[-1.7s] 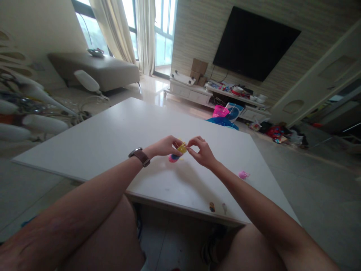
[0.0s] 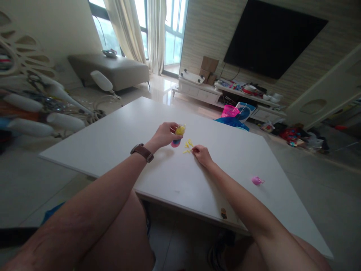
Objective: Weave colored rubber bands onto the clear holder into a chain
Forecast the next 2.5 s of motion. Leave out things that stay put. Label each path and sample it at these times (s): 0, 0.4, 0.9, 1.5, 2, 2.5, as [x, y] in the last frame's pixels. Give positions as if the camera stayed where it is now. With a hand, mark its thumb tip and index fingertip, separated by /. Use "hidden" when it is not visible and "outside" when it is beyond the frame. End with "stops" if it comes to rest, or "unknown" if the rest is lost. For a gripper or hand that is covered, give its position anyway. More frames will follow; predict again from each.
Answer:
clear holder with colored rubber bands: [178, 136] [180, 137] [175, 141] [180, 149] [181, 149] [183, 150]
left hand: [182, 137]/[181, 131] [184, 139]/[182, 133] [179, 144]/[179, 136] [185, 151]/[187, 144] [187, 152]/[188, 148] [188, 150]/[190, 147]
right hand: [193, 152]/[191, 151] [187, 151]/[188, 138] [188, 146]/[186, 146] [190, 144]/[189, 146] [192, 144]/[190, 142] [198, 143]/[194, 137]

